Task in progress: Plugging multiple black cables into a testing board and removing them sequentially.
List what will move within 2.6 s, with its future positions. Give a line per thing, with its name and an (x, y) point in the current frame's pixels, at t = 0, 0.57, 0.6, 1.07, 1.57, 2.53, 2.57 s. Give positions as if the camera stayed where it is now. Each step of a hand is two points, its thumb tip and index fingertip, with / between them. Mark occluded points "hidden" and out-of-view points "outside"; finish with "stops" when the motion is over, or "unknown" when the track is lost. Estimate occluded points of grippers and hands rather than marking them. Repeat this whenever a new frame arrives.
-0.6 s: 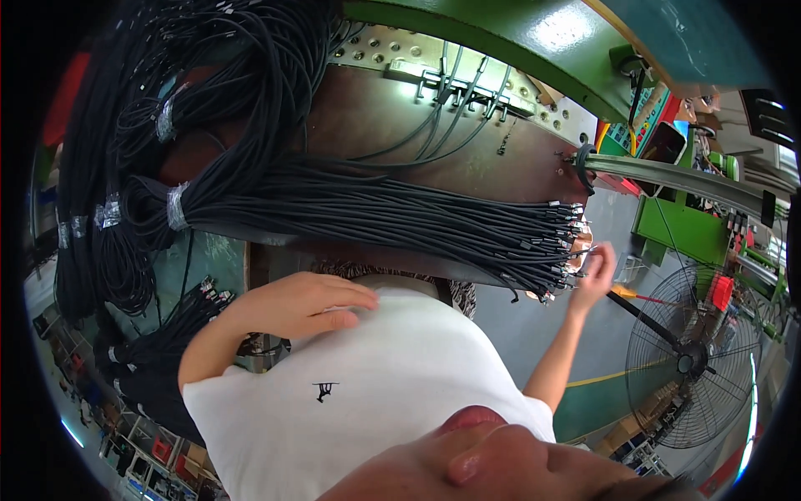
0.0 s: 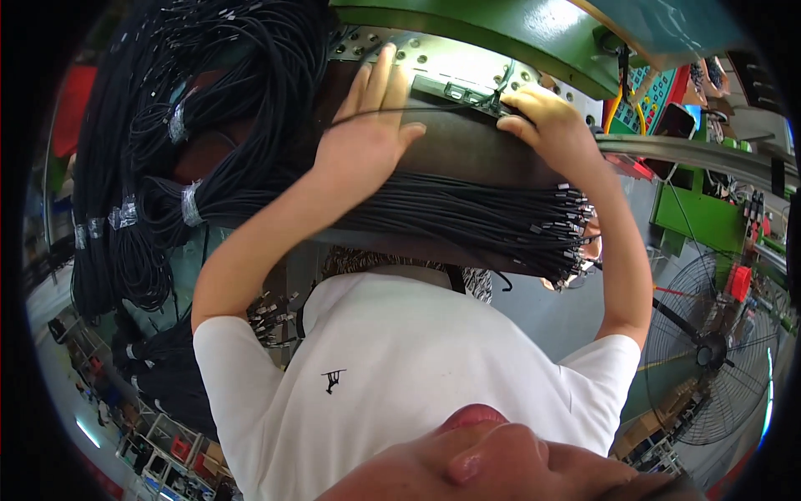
bunch of black cables with molded plugs: (390, 100) (417, 92) (415, 88) (418, 103) stops
slotted metal fixture bar: (461, 95) (506, 129) (506, 129) (506, 129) (495, 128) (466, 161) (466, 161)
black plastic pronged runner: (477, 101) (524, 114) (537, 127) hidden hidden hidden hidden
bunch of black cables with bare metal connectors: hidden hidden hidden hidden (425, 175) (475, 190) (476, 189)
left hand: (418, 128)/(402, 75) (449, 146)/(454, 104) (447, 155)/(454, 104) (426, 212)/(439, 157) (408, 175)/(411, 162) (477, 217)/(487, 215) (471, 211)/(483, 209)
right hand: (505, 124)/(509, 97) (554, 117)/(563, 115) (562, 134)/(573, 128) (493, 240)/(527, 186) (519, 141)/(526, 122) (501, 181)/(484, 179) (491, 189)/(477, 187)

